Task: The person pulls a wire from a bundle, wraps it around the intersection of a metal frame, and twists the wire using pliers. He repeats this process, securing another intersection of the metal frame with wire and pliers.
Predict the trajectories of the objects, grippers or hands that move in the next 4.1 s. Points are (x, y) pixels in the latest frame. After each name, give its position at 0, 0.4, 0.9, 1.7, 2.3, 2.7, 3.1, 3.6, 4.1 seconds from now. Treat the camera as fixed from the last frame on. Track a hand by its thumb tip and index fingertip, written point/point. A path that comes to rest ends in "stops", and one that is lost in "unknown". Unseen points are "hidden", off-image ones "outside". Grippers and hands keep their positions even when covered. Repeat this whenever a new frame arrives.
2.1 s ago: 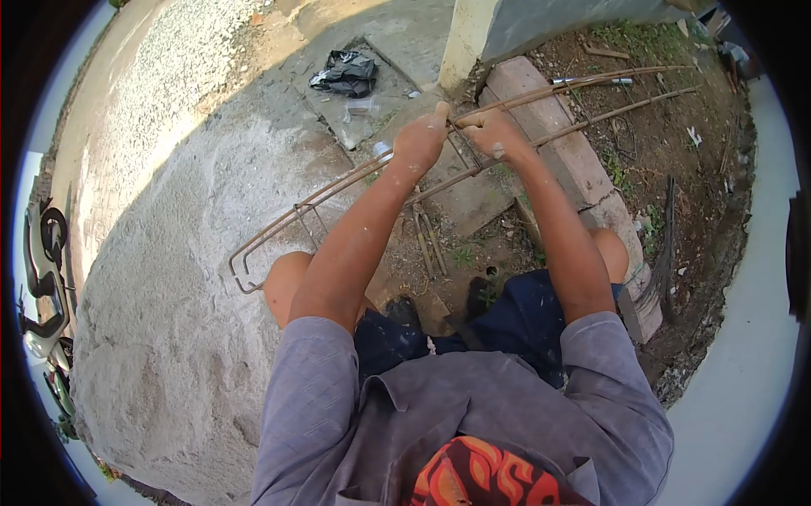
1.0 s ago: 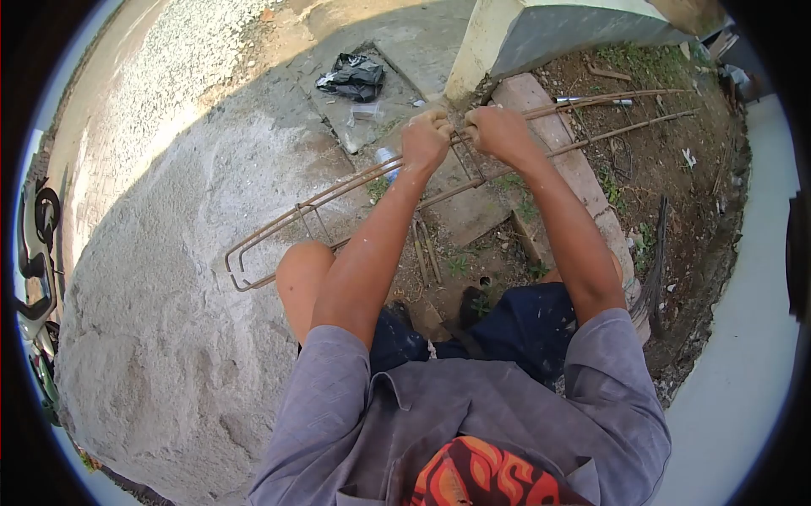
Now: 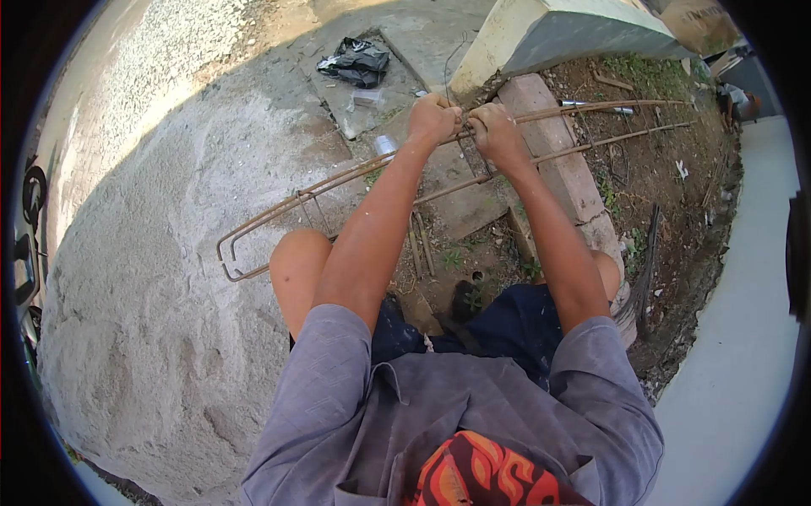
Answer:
long-handled metal pliers: (419, 243) (419, 243) (424, 231) (503, 59) (469, 72) (497, 96) (505, 93) (495, 80) (497, 71)
thin tie wire: (450, 83) (457, 94) (459, 105) (460, 121) (462, 119) (462, 122) hidden hidden hidden
left hand: (459, 108)/(455, 111) (473, 125)/(460, 119) (465, 122)/(462, 116) (459, 135)/(456, 123) (459, 140)/(454, 135) (459, 139)/(458, 133) (508, 122)/(489, 84) (514, 94)/(500, 88) (517, 89)/(505, 79)
right hand: (475, 121)/(472, 116) (442, 203)/(449, 192) (424, 257)/(429, 247) (550, 55)/(497, 36) (475, 67)/(458, 77) (538, 96)/(524, 79) (540, 102)/(533, 84) (524, 77)/(520, 70) (515, 61)/(503, 57)

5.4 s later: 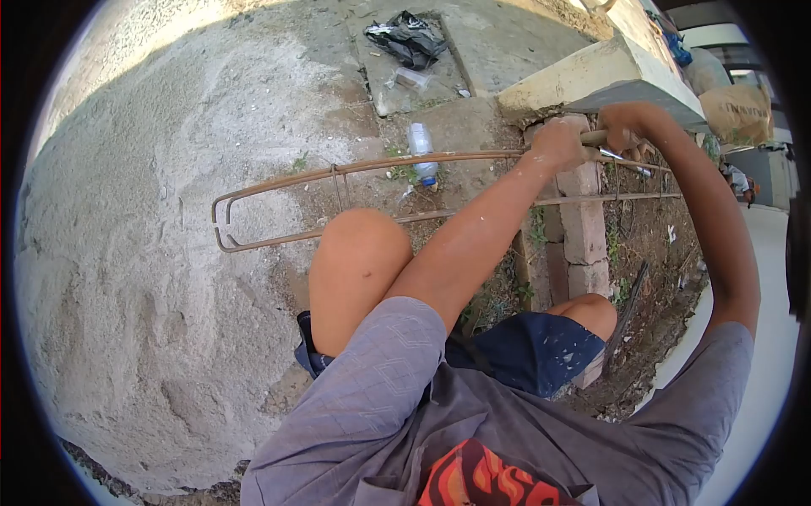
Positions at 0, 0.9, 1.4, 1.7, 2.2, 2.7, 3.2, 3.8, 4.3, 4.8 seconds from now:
long rusty rebar cage: (488, 180) (481, 181) (464, 163) (472, 135) (516, 153) (449, 152) (380, 173) (428, 184) (435, 185) (449, 189)
long-handled metal pliers: (588, 138) (476, 252) (446, 270) (443, 262) (452, 254) (463, 271) stops
thin tie wire: hidden hidden hidden hidden hidden hidden hidden (563, 218) (526, 262) (510, 212)
left hand: (597, 157)/(585, 136) (537, 165)/(513, 161) (532, 154)/(535, 168) (488, 114)/(491, 132) (488, 116)/(490, 139) (209, 143)/(214, 166) (176, 202)/(179, 210) (498, 192)/(474, 182) (518, 205)/(500, 213) (533, 195)/(517, 187)
right hand: (622, 145)/(610, 137) (481, 266)/(475, 253) (433, 253)/(434, 244) (425, 261)/(432, 250) (430, 247)/(430, 243) (434, 246)/(436, 237) (480, 271)/(474, 262) (573, 227)/(568, 215) (532, 266)/(525, 259) (505, 225)/(498, 216)

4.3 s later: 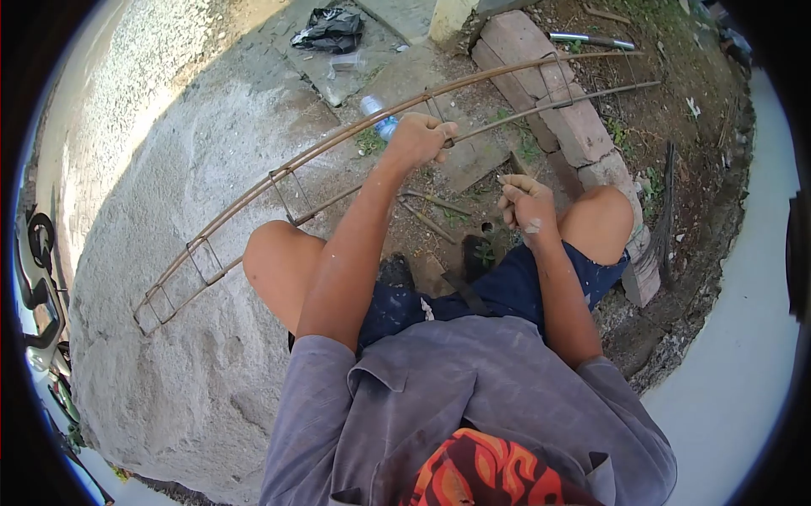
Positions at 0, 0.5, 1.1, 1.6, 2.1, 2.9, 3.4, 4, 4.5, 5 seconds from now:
thin tie wire: (499, 181) (453, 138) (456, 140) (446, 154) (444, 153) (444, 140) (454, 142) (450, 141) (460, 143) (457, 144)
left hand: (455, 128)/(445, 143) (455, 111)/(441, 111) (452, 134)/(451, 143) (432, 157)/(440, 162) (442, 164)/(447, 178) (438, 143)/(428, 144) (453, 138)/(444, 142) (447, 138)/(441, 142) (460, 133)/(446, 152) (460, 133)/(448, 151)
right hand: (507, 184)/(499, 179) (461, 152)/(453, 147) (453, 141)/(449, 150) (454, 147)/(453, 149) (451, 143)/(453, 149) (450, 143)/(453, 147) (453, 142)/(456, 150) (455, 146)/(455, 160) (464, 145)/(462, 167) (467, 142)/(459, 149)

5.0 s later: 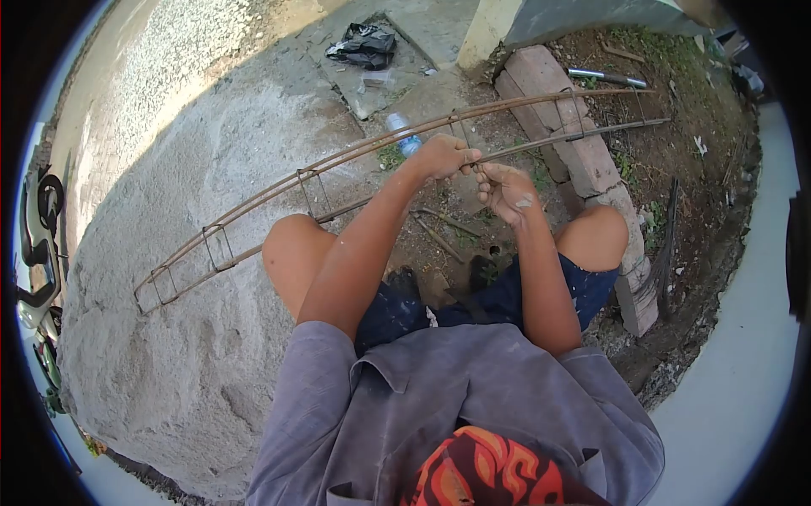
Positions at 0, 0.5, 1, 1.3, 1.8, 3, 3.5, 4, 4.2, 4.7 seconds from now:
long-handled metal pliers: (441, 228) (441, 228) (441, 228) (441, 228) (436, 230) (510, 202) (508, 190) (519, 192) (498, 217) (519, 188)
right hand: (486, 163)/(478, 169) (480, 173)/(481, 169) (476, 165)/(477, 171) (488, 162)/(477, 168) (437, 247)/(439, 213) (515, 224)/(506, 188) (541, 214)/(533, 172) (544, 216)/(536, 196) (504, 234)/(496, 228) (559, 226)/(563, 191)

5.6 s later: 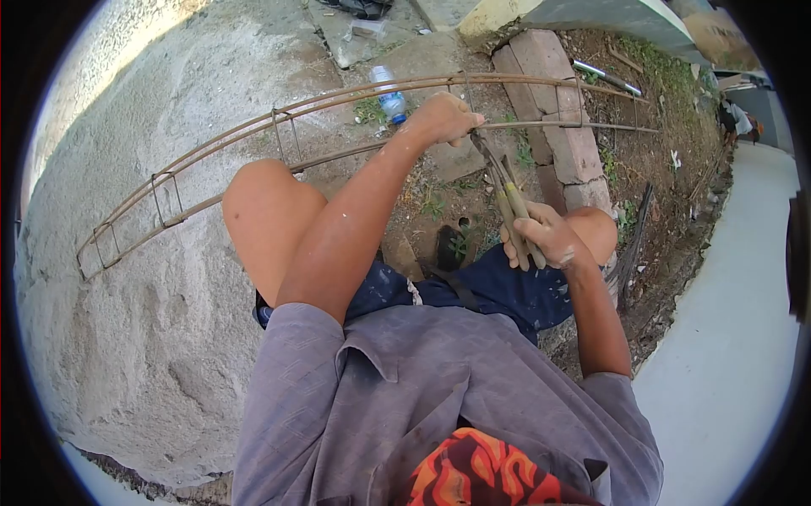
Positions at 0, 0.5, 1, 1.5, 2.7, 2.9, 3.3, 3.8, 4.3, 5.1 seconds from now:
long-handled metal pliers: (507, 196) (484, 203) (451, 217) (415, 171) stops
thin tie wire: (474, 132) (482, 150) (496, 155) (509, 157) (468, 79) (463, 71) (464, 68) (469, 76) (469, 76) (463, 71)
left hand: (480, 119)/(464, 132) (486, 146)/(467, 163) (498, 151)/(497, 161) (510, 136)/(509, 143) (467, 68)/(442, 83) (460, 54)/(447, 72) (462, 54)/(452, 64) (468, 71)/(458, 70) (466, 78)/(459, 66) (451, 64)/(449, 62)
right hand: (520, 229)/(504, 197) (488, 237)/(471, 208) (445, 238)/(438, 221) (508, 176)/(501, 168) (480, 87)/(482, 87) (471, 84)/(471, 84) (472, 74)/(477, 81) (469, 85)/(468, 81) (475, 77)/(473, 85) (472, 72)/(476, 91)

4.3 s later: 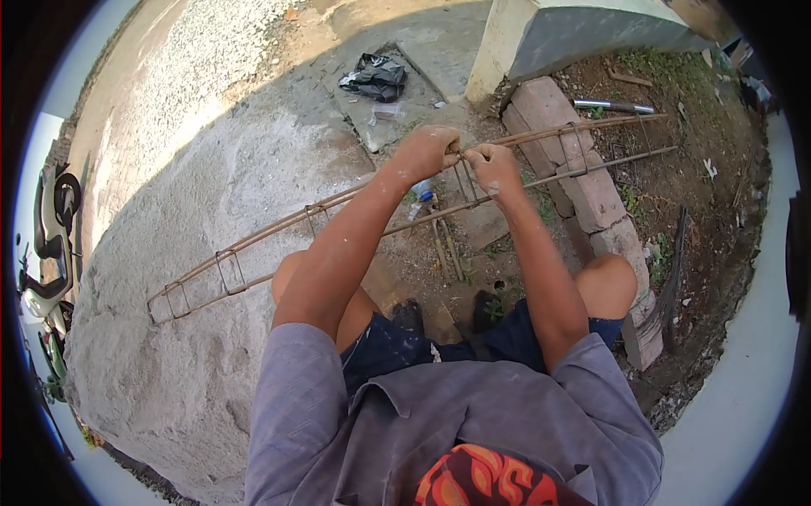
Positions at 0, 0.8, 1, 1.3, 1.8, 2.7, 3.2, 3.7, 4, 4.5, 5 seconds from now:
long-handled metal pliers: (445, 243) (445, 243) (445, 243) (445, 243) (445, 243) (445, 243) (445, 243) (445, 243) (439, 244) (468, 277) (507, 120)
left hand: (458, 158)/(449, 148) (447, 145)/(447, 142) (449, 148)/(446, 139) (451, 146)/(449, 139) (457, 142)/(455, 136) (456, 140)/(455, 136) (457, 141)/(456, 140) (453, 147)/(453, 143) (460, 151)/(452, 148) (464, 161)/(454, 155) (465, 162)/(452, 154)
right hand: (467, 154)/(469, 161) (464, 150)/(472, 166) (465, 151)/(475, 167) (465, 151)/(475, 165) (462, 149)/(473, 164) (466, 157)/(461, 149) (459, 148)/(461, 141) (447, 280)/(448, 269) (433, 271)/(450, 229) (489, 297)/(485, 280) (543, 120)/(497, 104)

